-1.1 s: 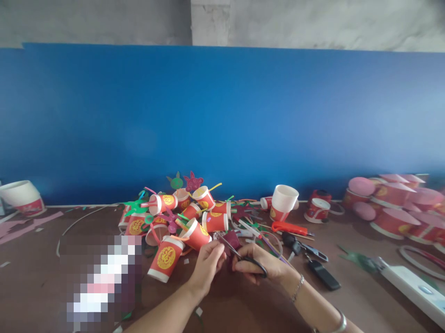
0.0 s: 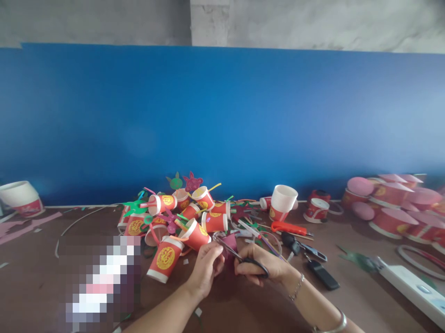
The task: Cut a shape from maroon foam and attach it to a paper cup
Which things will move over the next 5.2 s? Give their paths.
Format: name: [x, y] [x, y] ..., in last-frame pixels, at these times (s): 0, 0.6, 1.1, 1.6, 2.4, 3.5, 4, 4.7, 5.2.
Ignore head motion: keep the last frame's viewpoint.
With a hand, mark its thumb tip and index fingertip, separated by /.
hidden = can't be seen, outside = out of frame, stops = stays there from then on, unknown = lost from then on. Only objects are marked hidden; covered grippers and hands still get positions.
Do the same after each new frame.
black-handled scissors: [241, 257] [240, 258] [241, 258] [242, 245] [237, 254] [239, 256] [240, 257] [240, 247] [246, 245]
maroon foam sheet: [229, 249] [228, 253] [229, 264] [228, 277] [228, 266] [228, 273] [228, 272] [229, 272] [221, 259]
left hand: [223, 246]/[220, 259] [221, 247]/[218, 258] [221, 246]/[219, 256] [226, 248]/[223, 260] [229, 245]/[225, 255] [226, 248]/[221, 255] [225, 248]/[221, 255] [232, 248]/[226, 257] [214, 237]/[214, 250]
right hand: [235, 271]/[241, 278] [235, 271]/[242, 279] [235, 269]/[243, 277] [233, 252]/[234, 251] [225, 260]/[233, 262] [232, 269]/[237, 271] [232, 269]/[238, 270] [231, 257]/[235, 257] [239, 248]/[242, 252]

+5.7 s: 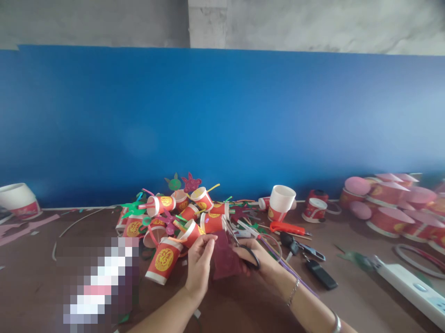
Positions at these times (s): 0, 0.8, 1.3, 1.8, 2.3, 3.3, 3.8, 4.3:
black-handled scissors: [240, 245] [246, 240] [250, 236] [239, 245] stops
maroon foam sheet: [225, 257] [227, 250] [221, 235] [226, 243] [225, 249] stops
left hand: [214, 239]/[215, 239] [215, 239]/[212, 232] [211, 236]/[209, 239] [221, 243]/[220, 250] [224, 242]/[222, 252] [224, 243]/[225, 250] [223, 242]/[224, 251] [222, 241]/[221, 252]
right hand: [231, 249]/[240, 263] [239, 247]/[242, 252] [239, 237]/[239, 241] [228, 252]/[231, 257] [229, 257]/[230, 260] [232, 254]/[229, 261] [231, 253]/[230, 261] [229, 253]/[233, 260]

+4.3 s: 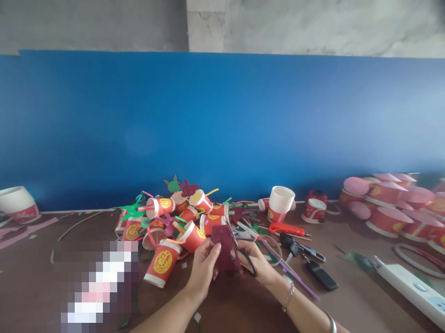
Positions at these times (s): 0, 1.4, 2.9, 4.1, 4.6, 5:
black-handled scissors: [239, 250] [238, 248] [239, 247] [247, 237] [243, 241] [238, 247]
maroon foam sheet: [225, 249] [222, 247] [221, 244] [229, 253] [219, 242] [213, 240]
left hand: [222, 243]/[220, 254] [218, 241]/[215, 250] [215, 239]/[214, 249] [221, 242]/[222, 252] [226, 246]/[227, 263] [219, 242]/[218, 260]
right hand: [229, 254]/[233, 262] [230, 251]/[237, 262] [230, 252]/[240, 263] [239, 239]/[243, 247] [234, 241]/[238, 252] [226, 252]/[231, 255]

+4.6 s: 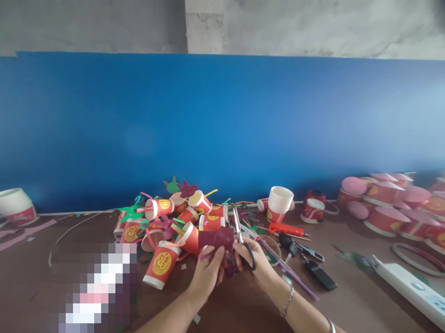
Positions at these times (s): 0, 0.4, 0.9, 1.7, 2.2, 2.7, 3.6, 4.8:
black-handled scissors: [242, 241] [237, 248] [231, 255] stops
maroon foam sheet: [218, 243] [212, 241] stops
left hand: [225, 247]/[226, 264] [218, 243]/[217, 261] [220, 246]/[221, 262] [222, 248]/[221, 262] [220, 246]/[221, 259] [222, 247]/[221, 259] [220, 247]/[218, 260] [219, 245]/[220, 253]
right hand: [233, 242]/[237, 253] [226, 253]/[230, 255] [218, 265]/[224, 264] [219, 260]/[225, 264] [219, 261]/[223, 265] [219, 261]/[225, 265] [219, 258]/[226, 267] [219, 264]/[224, 265]

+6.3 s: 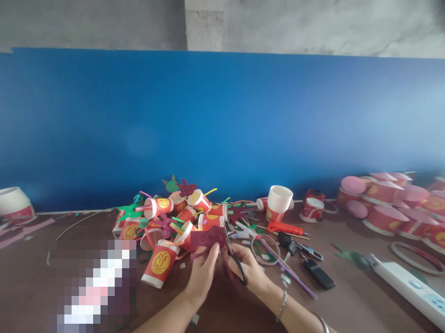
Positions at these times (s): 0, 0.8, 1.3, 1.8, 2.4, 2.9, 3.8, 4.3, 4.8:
maroon foam sheet: [209, 240] [209, 238] [209, 237] [210, 236] [210, 234] [212, 234] [214, 234] stops
left hand: [219, 245]/[220, 255] [217, 242]/[217, 259] [217, 242]/[212, 262] [216, 242]/[209, 260] [213, 240]/[209, 257] [214, 241]/[209, 256] [222, 244]/[220, 258] stops

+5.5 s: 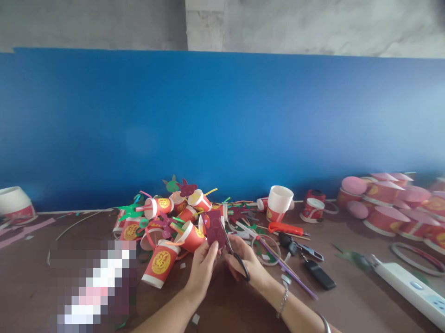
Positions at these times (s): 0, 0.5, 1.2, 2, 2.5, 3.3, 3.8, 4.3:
left hand: [218, 242]/[218, 253] [219, 242]/[219, 254] [213, 240]/[209, 255] stops
right hand: [223, 256]/[223, 240] [224, 255]/[224, 244] [222, 257]/[223, 247] stops

